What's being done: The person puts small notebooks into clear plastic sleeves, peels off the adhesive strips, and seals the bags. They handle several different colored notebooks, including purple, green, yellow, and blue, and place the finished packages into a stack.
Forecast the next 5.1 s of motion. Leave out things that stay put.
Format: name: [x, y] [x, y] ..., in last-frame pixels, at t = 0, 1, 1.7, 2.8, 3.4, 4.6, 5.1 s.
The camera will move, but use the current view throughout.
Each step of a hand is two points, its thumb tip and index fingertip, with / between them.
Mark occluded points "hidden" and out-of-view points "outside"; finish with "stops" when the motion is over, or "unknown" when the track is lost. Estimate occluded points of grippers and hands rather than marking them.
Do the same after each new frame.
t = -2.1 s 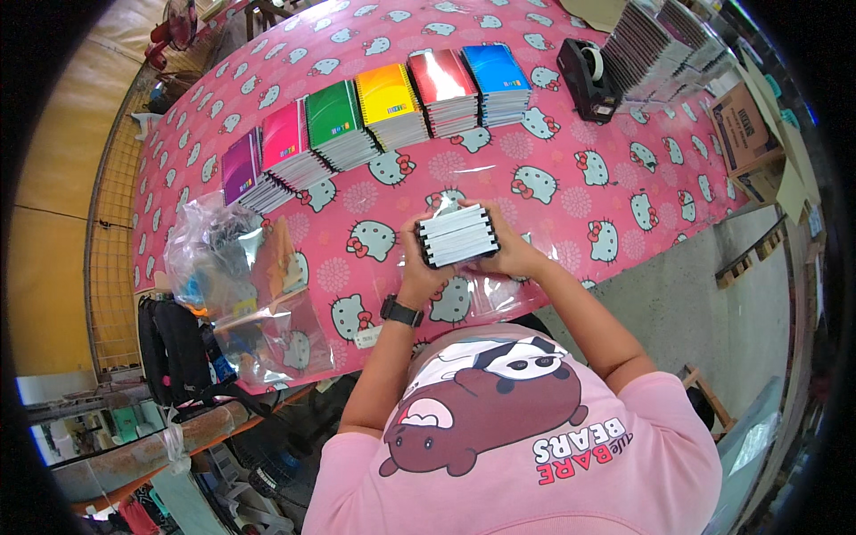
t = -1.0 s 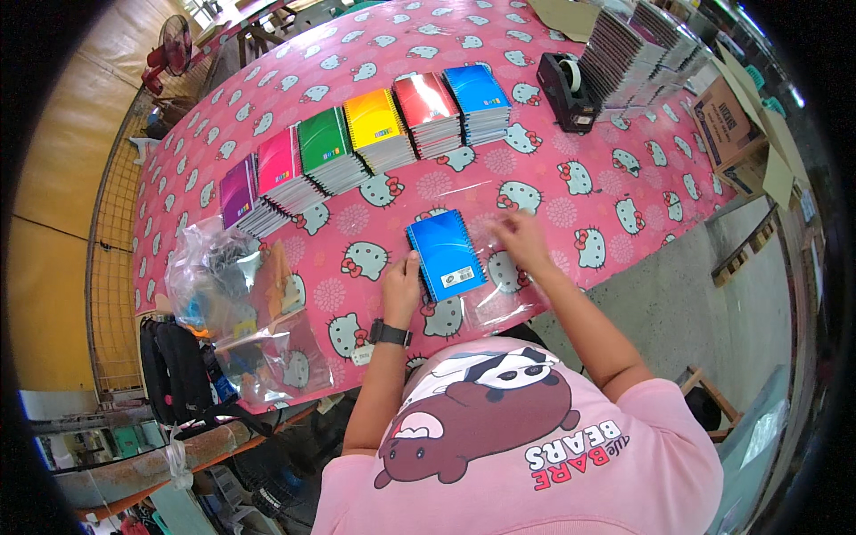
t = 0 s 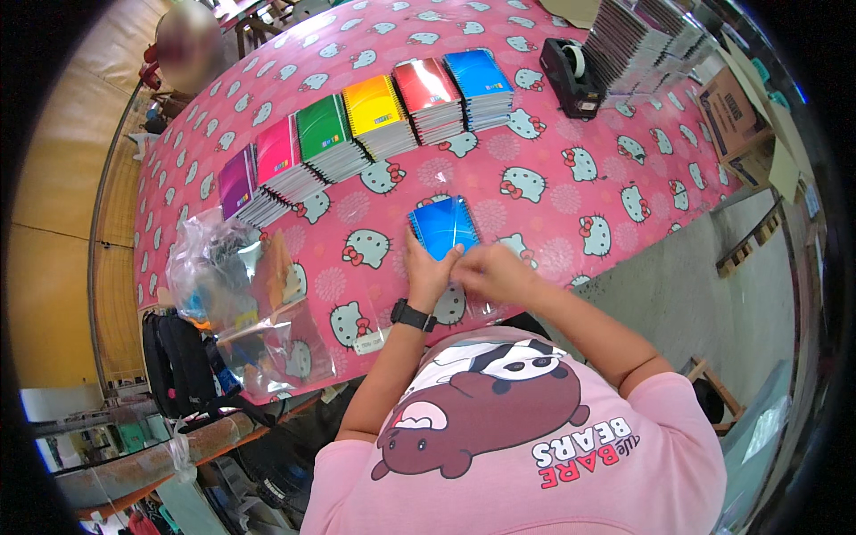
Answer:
clear plastic wrapper: [447, 243] [439, 241] [427, 239] [421, 257] [420, 260] [411, 222] [427, 223]
left hand: [461, 247]/[412, 224] [430, 241]/[410, 224] [427, 236]/[413, 224] [425, 236]/[410, 221] [404, 278]/[395, 262] [441, 263]/[425, 223] [461, 263]/[449, 212]
right hand: [466, 268]/[461, 251] [457, 244]/[467, 232] [454, 267]/[454, 211] [447, 247]/[434, 216] [430, 246]/[427, 229] [452, 277]/[441, 211] [456, 300]/[454, 211]

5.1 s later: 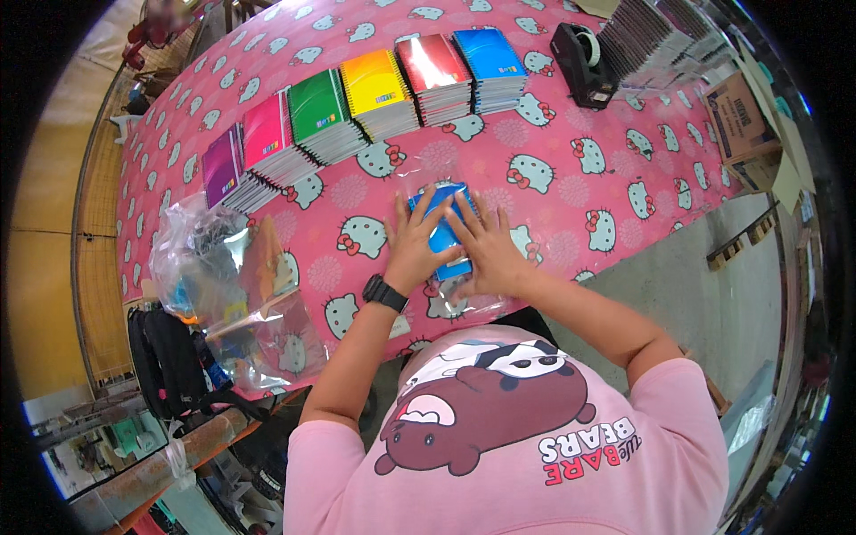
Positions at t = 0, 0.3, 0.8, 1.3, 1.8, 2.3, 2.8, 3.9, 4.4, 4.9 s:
left hand: [460, 255]/[448, 201] [453, 258]/[441, 204] [449, 262]/[437, 208] [451, 258]/[441, 203] [449, 230]/[429, 185] [423, 267]/[407, 211] [449, 271]/[395, 198] [403, 288]/[420, 240] [421, 287]/[449, 242] [421, 291]/[451, 249]
right hand: [455, 294]/[455, 201] [571, 130]/[575, 123] [593, 81]/[594, 86] [482, 171]/[486, 178] [479, 235]/[499, 216] [484, 251]/[473, 198] [464, 258]/[466, 186] [495, 273]/[444, 258] [465, 214]/[445, 193] [565, 103]/[563, 98]

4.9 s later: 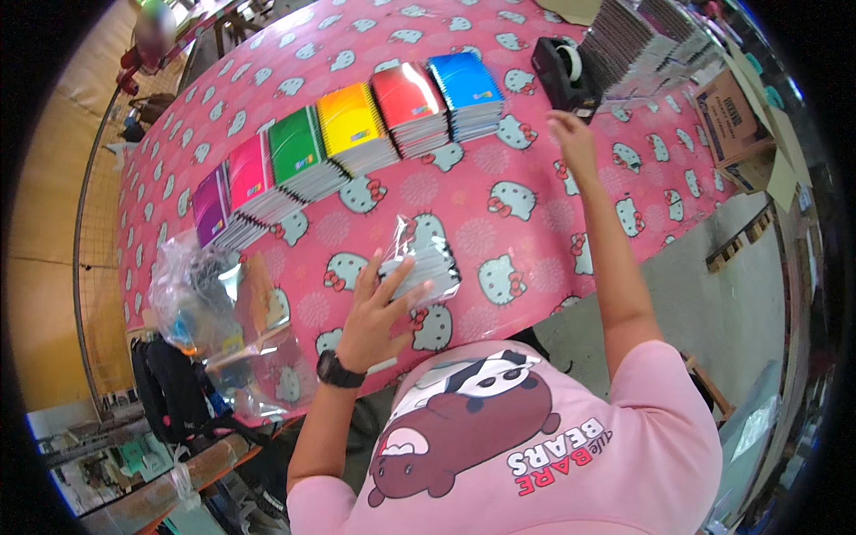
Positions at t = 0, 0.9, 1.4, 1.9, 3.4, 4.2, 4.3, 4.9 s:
left hand: [406, 324]/[432, 285] [409, 327]/[431, 287] [415, 324]/[437, 285] [424, 296]/[423, 272] [417, 260]/[416, 236] [418, 296]/[416, 269] [418, 295]/[415, 270] [413, 284]/[405, 267]
right hand: [551, 124]/[550, 118] [511, 143]/[520, 151] [424, 268]/[447, 255] [445, 304]/[443, 287] [424, 245]/[428, 233] [435, 293]/[433, 274] [433, 292]/[433, 274] [425, 288]/[437, 268]

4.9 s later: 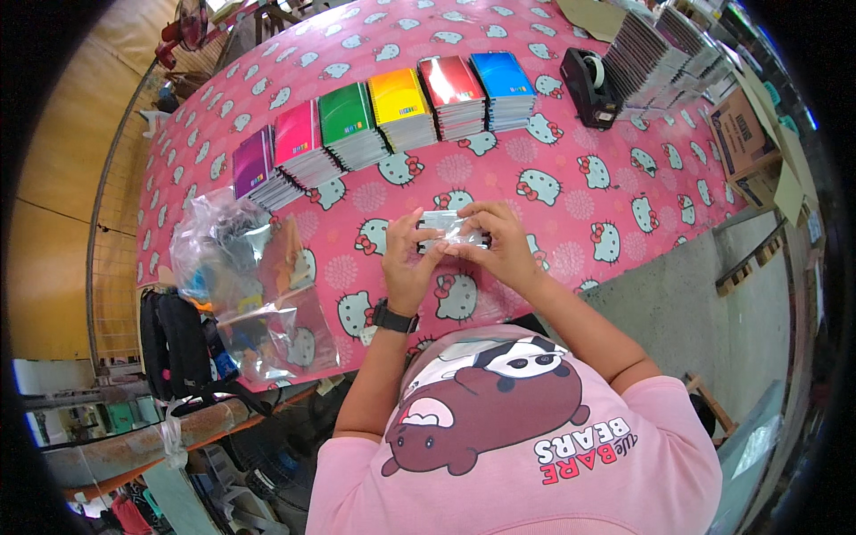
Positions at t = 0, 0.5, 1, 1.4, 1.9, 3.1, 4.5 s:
bundle of small spiral notebooks: [452, 233] [454, 238] [452, 241] [443, 247] [452, 239] [456, 203] [450, 223]
clear plastic wrapper: [452, 233] [454, 238] [452, 241] [443, 247] [452, 239] [463, 203] [450, 223]
left hand: [444, 248]/[437, 230] [428, 237]/[392, 211] [471, 285]/[460, 238] [463, 287]/[452, 241] [467, 292]/[465, 238] [455, 251]/[410, 184] [439, 275]/[413, 235]
right hand: [456, 249]/[469, 231] [454, 225]/[463, 216] [603, 104]/[608, 102] [598, 91]/[599, 98] [511, 150]/[518, 160] [507, 268]/[497, 238] [517, 243]/[485, 215]

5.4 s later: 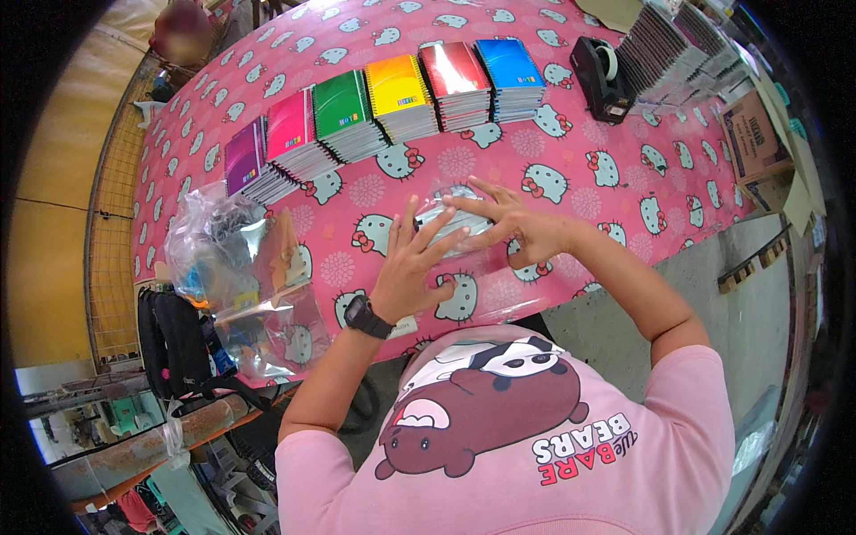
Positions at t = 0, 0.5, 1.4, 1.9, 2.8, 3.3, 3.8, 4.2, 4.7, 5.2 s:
left hand: [448, 282]/[463, 230] [445, 283]/[466, 238] [445, 288]/[459, 232] [444, 290]/[463, 232] [430, 208]/[420, 190] [443, 214]/[441, 203] [440, 216]/[435, 204] [433, 195]/[425, 180] [441, 215]/[433, 183] [454, 258]/[447, 220]
right hand: [513, 263]/[460, 253] [621, 94]/[626, 92] [588, 100]/[591, 107] [448, 225]/[473, 205] [464, 206]/[459, 180] [448, 191]/[451, 183] [455, 198]/[449, 185] [468, 194]/[463, 184] [461, 194]/[454, 178] [464, 260]/[452, 220]

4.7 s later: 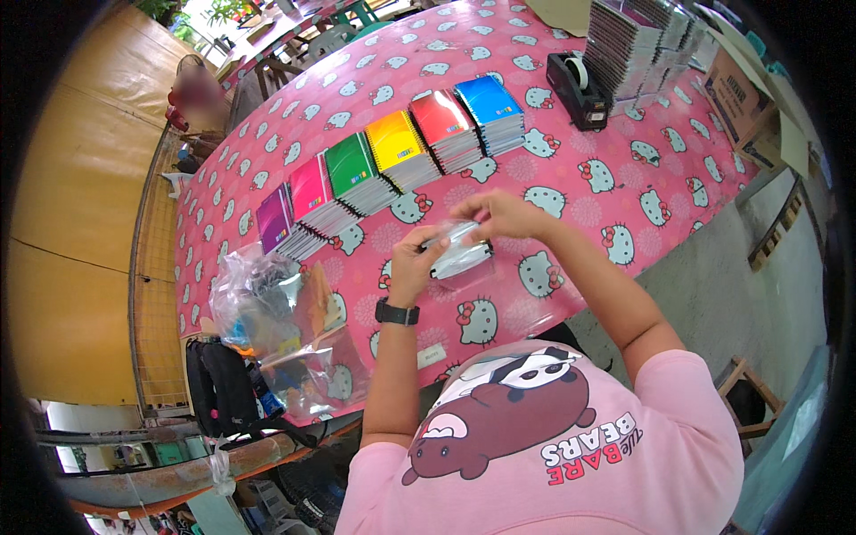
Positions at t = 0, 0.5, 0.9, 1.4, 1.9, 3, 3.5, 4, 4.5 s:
bundle of small spiral notebooks: [457, 250] [463, 257] [460, 257] [466, 262] [461, 269] [462, 265] [465, 267] [478, 254] [610, 72]
clear plastic wrapper: [457, 247] [463, 257] [460, 257] [466, 262] [461, 269] [462, 265] [465, 267] [478, 254] [610, 72]
left hand: [450, 248]/[440, 222] [467, 284]/[455, 251] [457, 267]/[456, 255] [444, 250]/[420, 223] [489, 308]/[470, 265] [483, 308]/[472, 259] [483, 299]/[483, 249] [473, 282]/[475, 224] [559, 144]/[505, 114]
right hand: [463, 226]/[455, 213] [475, 284]/[458, 250] [468, 270]/[470, 258] [462, 249]/[467, 242] [573, 105]/[574, 98] [464, 242]/[476, 236] [466, 252]/[482, 232] [484, 237]/[496, 231] [616, 109]/[624, 65]

